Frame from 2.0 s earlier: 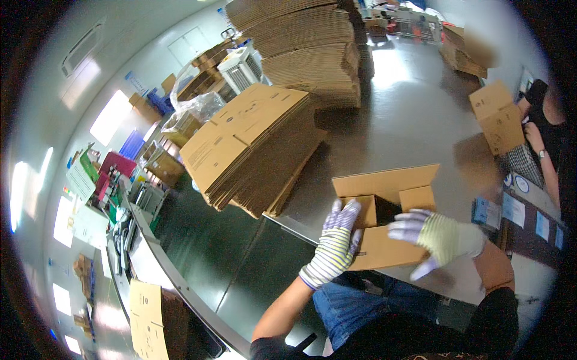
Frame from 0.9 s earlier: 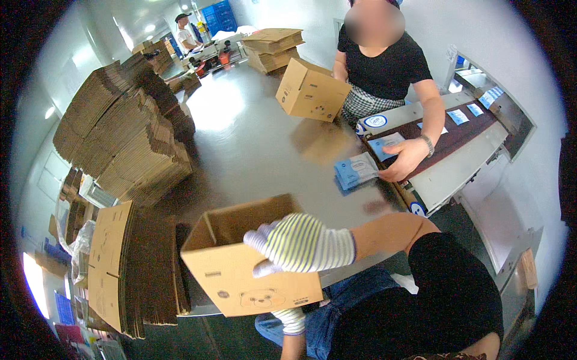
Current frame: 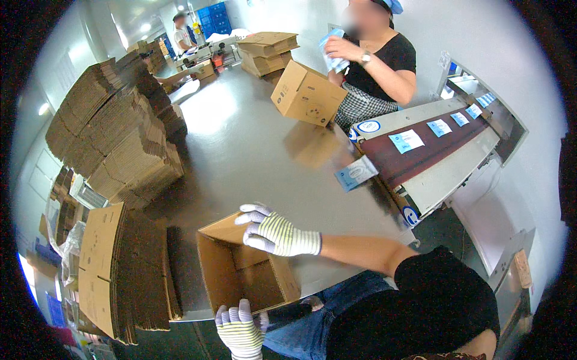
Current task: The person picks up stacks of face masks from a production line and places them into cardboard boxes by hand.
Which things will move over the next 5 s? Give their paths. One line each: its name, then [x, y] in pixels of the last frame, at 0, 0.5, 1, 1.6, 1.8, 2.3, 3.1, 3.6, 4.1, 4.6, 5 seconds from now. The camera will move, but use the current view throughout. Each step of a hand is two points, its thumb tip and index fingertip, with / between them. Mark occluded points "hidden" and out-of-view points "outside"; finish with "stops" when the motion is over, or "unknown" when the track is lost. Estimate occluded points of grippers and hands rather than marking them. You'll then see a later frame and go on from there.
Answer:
brown cardboard box: [245, 265] [234, 260] [224, 253] [221, 255] [223, 253] [226, 249] [227, 248] [221, 245] [218, 243] [210, 249] [208, 244]
left hand: [264, 312]/[244, 299] [259, 306]/[240, 302] [252, 301]/[234, 307] [229, 306]/[230, 307] [230, 304]/[232, 306] [231, 302]/[234, 304] [235, 301]/[235, 303] [229, 298]/[230, 298] [228, 293]/[225, 295] [238, 291]/[225, 307] [237, 288]/[225, 303]
right hand: [249, 249]/[253, 242] [234, 230]/[236, 236] [221, 222]/[223, 226] [217, 224]/[219, 226] [220, 222]/[223, 225] [224, 218]/[227, 222] [227, 217]/[228, 221] [221, 212]/[222, 217] [216, 211]/[219, 216] [241, 219]/[234, 201] [296, 138]/[299, 131]

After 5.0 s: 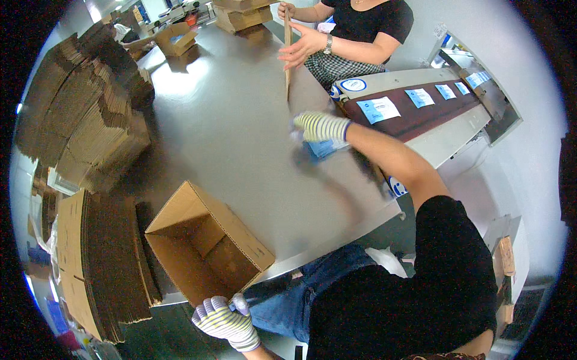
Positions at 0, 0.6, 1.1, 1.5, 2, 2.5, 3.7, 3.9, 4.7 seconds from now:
brown cardboard box: [207, 245] [209, 234] [208, 201] [251, 177] [259, 180] [198, 241] [206, 220] [210, 201] [265, 176]
stack of blue-white mask packets: [326, 146] [338, 138] [336, 168] [354, 130] [279, 216] [235, 260] [242, 245] [244, 230] [270, 177]
stack of blue-white mask packets: hidden hidden [357, 118] [357, 118] [357, 118] [357, 118] [348, 139] [331, 182] [283, 212]
left hand: [236, 289]/[224, 304] [236, 280]/[225, 295] [242, 251]/[225, 266] [291, 240]/[268, 246] [305, 258]/[298, 259] [256, 279]/[245, 293] [256, 277]/[242, 284] [265, 256]/[250, 265] [307, 250]/[303, 246]
right hand: [295, 138]/[298, 131] [341, 144]/[336, 130] [332, 187]/[324, 169] [342, 176]/[318, 150] [306, 244]/[292, 233] [285, 211]/[276, 199] [337, 152]/[337, 140] [339, 196]/[335, 162] [296, 220]/[277, 203]

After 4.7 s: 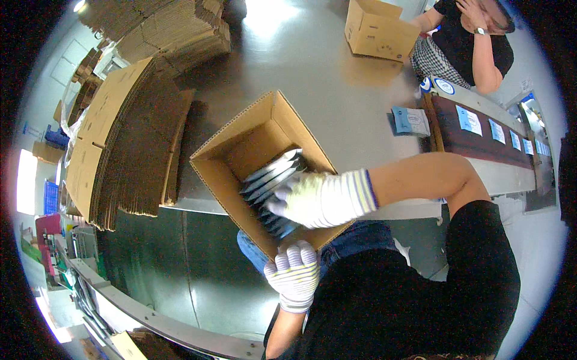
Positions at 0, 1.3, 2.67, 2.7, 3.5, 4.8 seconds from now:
brown cardboard box: [266, 175] [207, 271] [256, 183] [261, 181] [311, 186] [258, 46]
brown cardboard box: [101, 133] [101, 133] [101, 133] [101, 133] [101, 133] [221, 176]
stack of blue-white mask packets: [270, 176] [210, 270] [262, 185] [266, 183] [315, 167] hidden
stack of blue-white mask packets: [283, 211] [237, 288] [281, 213] [286, 210] [314, 193] hidden
stack of blue-white mask packets: [410, 121] [410, 121] [381, 113] [387, 109] [311, 217] hidden
left hand: [308, 249]/[303, 246] [263, 320]/[251, 314] [301, 253]/[291, 249] [304, 252]/[296, 247] [305, 253]/[296, 239] [251, 232]/[250, 223]
right hand: [297, 220]/[277, 203] [326, 117]/[327, 109] [363, 123]/[348, 124] [365, 122]/[351, 119] [328, 232]/[316, 218] [360, 207]/[361, 189]

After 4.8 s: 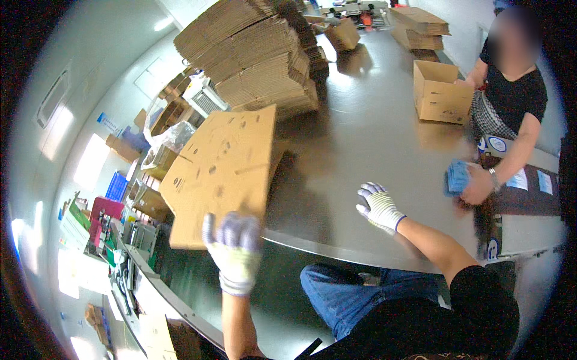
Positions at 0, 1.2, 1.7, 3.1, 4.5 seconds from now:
brown cardboard box: [221, 175] [296, 212] [321, 205] [330, 218] [338, 213]
left hand: [251, 232]/[250, 223] [323, 302]/[326, 266] [309, 242]/[310, 215] [269, 274]/[240, 255] [309, 277]/[295, 280]
right hand: [360, 207]/[361, 190] [333, 248]/[328, 244] [345, 223]/[328, 198] [319, 252]/[327, 229] [296, 191]/[288, 191]

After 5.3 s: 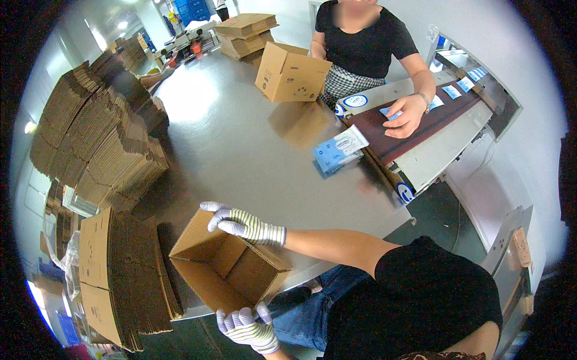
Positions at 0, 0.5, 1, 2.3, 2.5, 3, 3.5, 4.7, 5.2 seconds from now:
stack of blue-white mask packets: hidden hidden hidden [337, 154] [337, 154] [337, 154] [337, 154] [245, 291] [256, 282]
left hand: [259, 303]/[251, 314] [260, 303]/[250, 312] [260, 303]/[251, 313] [259, 302]/[250, 314] [259, 302]/[250, 314] [257, 301]/[248, 313] [253, 302]/[248, 312] [300, 310]/[293, 309] [291, 309]/[283, 309]

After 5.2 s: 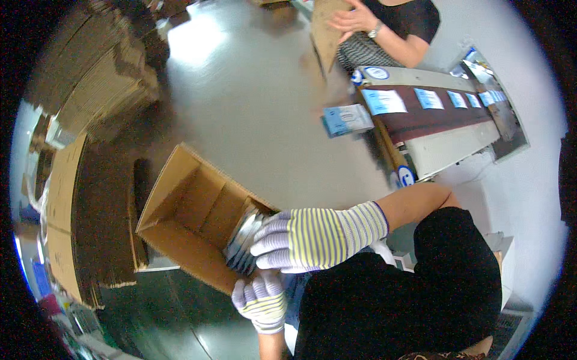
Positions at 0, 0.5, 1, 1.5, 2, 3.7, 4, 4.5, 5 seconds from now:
brown cardboard box: [206, 219] [217, 223] [218, 224] [217, 223] [214, 220] [226, 233] stops
stack of blue-white mask packets: [246, 241] [255, 243] [257, 244] [258, 244] [256, 245] [233, 233] [233, 233] [232, 232] [228, 231]
stack of blue-white mask packets: [347, 120] [347, 120] [347, 120] [350, 118] [339, 189] [255, 252] stops
stack of blue-white mask packets: hidden hidden hidden hidden hidden [350, 121] [350, 121] [349, 120] [328, 176]
left hand: [275, 275]/[266, 274] [274, 271]/[259, 275] [275, 273]/[262, 277] [270, 273]/[261, 277] [277, 273]/[265, 277] [281, 288]/[273, 289] [283, 289]/[273, 290] [280, 289]/[274, 289] [288, 285]/[281, 285]
right hand: [284, 272]/[265, 262] [339, 126]/[336, 114] [355, 93]/[354, 88] [353, 120]/[350, 106] [348, 191]/[340, 169] [376, 98]/[372, 90] [362, 98]/[358, 90] [357, 117]/[353, 107] [341, 186]/[333, 159]

